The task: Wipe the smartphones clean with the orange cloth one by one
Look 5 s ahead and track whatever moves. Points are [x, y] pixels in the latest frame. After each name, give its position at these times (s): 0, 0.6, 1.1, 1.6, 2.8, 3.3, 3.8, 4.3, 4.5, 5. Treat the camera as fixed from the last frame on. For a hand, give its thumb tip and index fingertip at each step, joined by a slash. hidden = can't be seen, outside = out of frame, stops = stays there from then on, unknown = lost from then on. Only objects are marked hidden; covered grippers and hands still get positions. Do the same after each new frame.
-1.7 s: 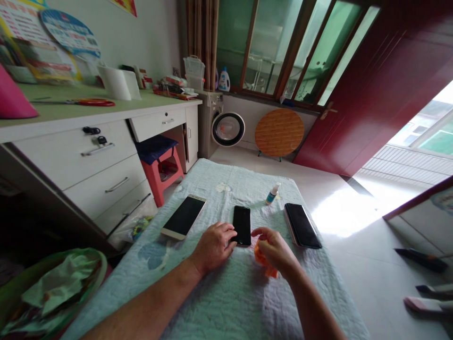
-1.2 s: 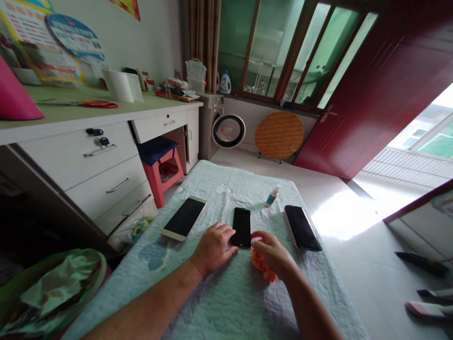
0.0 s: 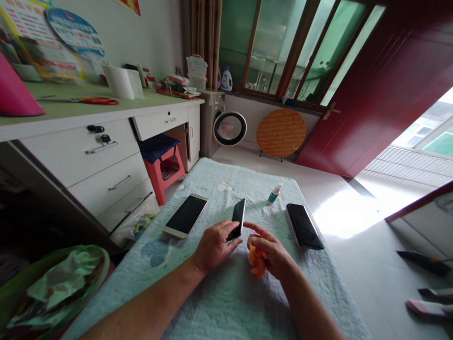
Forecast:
silver iPhone: [238, 219] [230, 215] [233, 218] [235, 219] [240, 224] stops
orange cloth: [257, 259] [253, 258] [253, 251] [249, 249] [255, 231] [250, 230] [250, 221] [239, 235] [240, 234] [244, 211]
left hand: [240, 239]/[242, 224] [227, 225]/[230, 216] [224, 226]/[228, 217] [227, 229]/[229, 219] [231, 242]/[237, 223] [233, 242]/[238, 226] [233, 242]/[240, 230] [238, 238]/[240, 234] [237, 239]/[241, 234] [234, 241]/[238, 240]
right hand: [252, 240]/[245, 225] [251, 239]/[243, 230] [254, 237]/[248, 228] [249, 241]/[245, 228] [261, 228]/[265, 218] [254, 236]/[251, 234] [253, 229]/[248, 227] [246, 243]/[237, 245] [246, 240]/[237, 241] [249, 213]/[241, 214]

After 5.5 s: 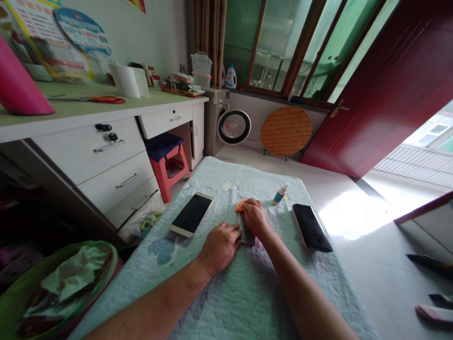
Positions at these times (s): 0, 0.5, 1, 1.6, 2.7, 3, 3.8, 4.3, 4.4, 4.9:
orange cloth: [241, 206] [251, 208] [241, 204] [242, 203] [253, 238] [254, 240] [254, 241] [252, 242] [254, 242] [255, 235]
left hand: [241, 241]/[244, 241] [243, 242]/[248, 234] [244, 241]/[252, 232] [244, 243]/[249, 234] stops
right hand: [245, 209]/[237, 210] [255, 209]/[251, 209] [245, 205]/[241, 205] [246, 205]/[242, 206] [260, 242]/[252, 241] [260, 245]/[252, 244] [259, 244]/[253, 246] [258, 246]/[253, 251] [259, 245]/[254, 250] [259, 239]/[253, 242]

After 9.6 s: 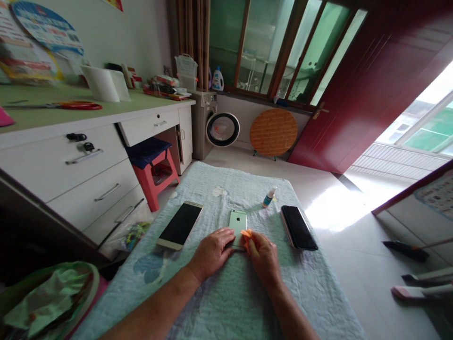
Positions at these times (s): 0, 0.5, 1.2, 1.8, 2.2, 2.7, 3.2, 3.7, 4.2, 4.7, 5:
orange cloth: [246, 235] [246, 236] [246, 236] [246, 243] [245, 232] [244, 212] [228, 208] [223, 217] [227, 223] [233, 230] [239, 225]
left hand: [232, 250]/[238, 238] [231, 249]/[239, 239] [231, 248]/[239, 238] [231, 249]/[239, 239] [233, 249]/[239, 239] [233, 250]/[239, 239] [233, 249]/[238, 238] [233, 247]/[231, 233] [224, 239]/[221, 212] [233, 250]/[229, 216] [235, 250]/[234, 221]
right hand: [249, 239]/[244, 242] [249, 240]/[244, 242] [249, 241]/[244, 243] [250, 245]/[245, 250] [248, 233]/[243, 240] [246, 211]/[242, 213] [231, 209]/[229, 208] [224, 216]/[223, 218] [224, 240]/[221, 244] [239, 228]/[234, 228] [244, 225]/[238, 225]

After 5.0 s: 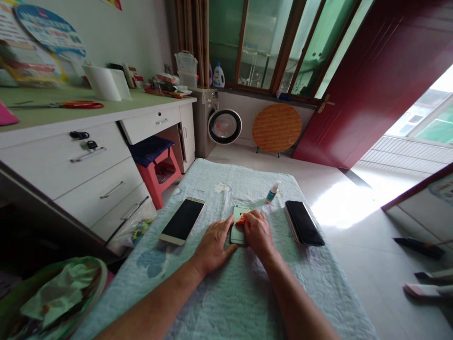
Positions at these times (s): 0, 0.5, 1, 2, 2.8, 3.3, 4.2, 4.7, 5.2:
orange cloth: [241, 220] [235, 234] [235, 245] [245, 248] [245, 247] [235, 245] [235, 245] [242, 246] [236, 246]
left hand: [238, 245]/[237, 216] [236, 244]/[239, 224] [234, 247]/[239, 231] [233, 248]/[238, 230] [229, 240]/[239, 232] stops
right hand: [247, 220]/[241, 221] [238, 235]/[237, 239] [238, 246]/[236, 251] [246, 246]/[244, 251] [244, 247]/[246, 245] [233, 244]/[233, 241] [236, 241]/[233, 240] [245, 243]/[243, 242] [239, 240]/[236, 241]

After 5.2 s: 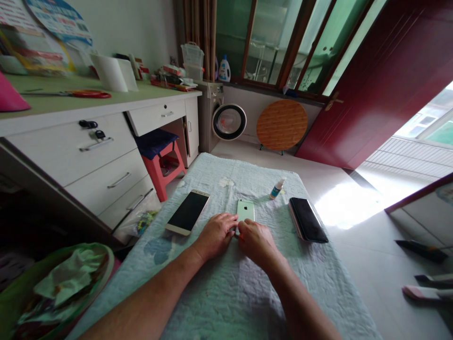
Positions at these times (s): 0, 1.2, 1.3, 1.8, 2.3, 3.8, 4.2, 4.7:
orange cloth: [240, 239] [250, 224] [248, 227] [240, 233] [250, 220] [247, 230] [248, 211] [241, 198]
left hand: [235, 233]/[243, 225] [241, 237]/[242, 219] stops
right hand: [243, 234]/[240, 234] [253, 222]/[250, 225] [250, 224]/[247, 229] [242, 231]/[237, 235] [253, 219]/[248, 222] [251, 232]/[246, 239] [251, 213]/[244, 214] [242, 206]/[236, 205]

